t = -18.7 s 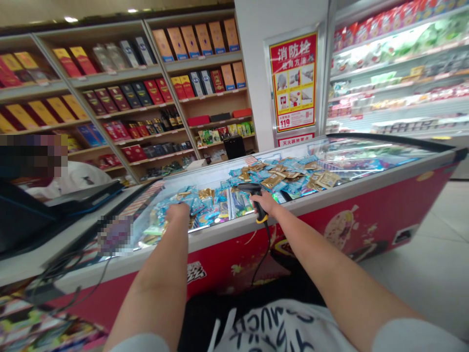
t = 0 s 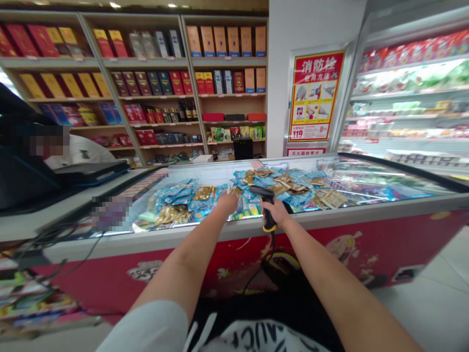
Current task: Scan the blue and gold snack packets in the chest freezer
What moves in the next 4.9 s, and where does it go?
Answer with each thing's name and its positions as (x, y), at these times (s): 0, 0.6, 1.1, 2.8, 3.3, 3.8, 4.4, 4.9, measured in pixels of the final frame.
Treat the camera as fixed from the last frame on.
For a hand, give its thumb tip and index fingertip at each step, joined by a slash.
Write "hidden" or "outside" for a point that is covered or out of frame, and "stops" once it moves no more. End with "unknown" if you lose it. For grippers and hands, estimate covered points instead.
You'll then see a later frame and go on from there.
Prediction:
gold snack packet: (236, 194) (234, 196) (231, 194) (228, 194) (216, 192) (204, 190) stops
left hand: (239, 200)/(237, 198) (238, 202)/(231, 195) (231, 201)/(223, 194) (227, 199)/(225, 195) unknown

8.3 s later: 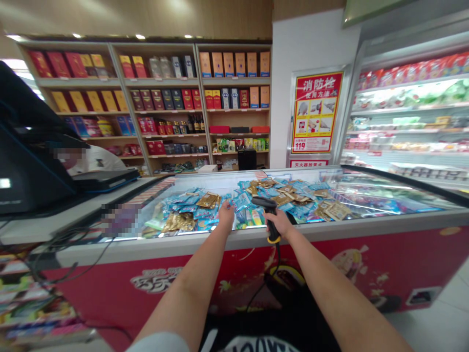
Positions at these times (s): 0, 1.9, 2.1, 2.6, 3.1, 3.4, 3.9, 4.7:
blue snack packet: (236, 201) (204, 202) stops
left hand: (232, 206)/(232, 203) (226, 198)/(222, 191) (243, 203)/(241, 198) (238, 203)/(237, 200) unknown

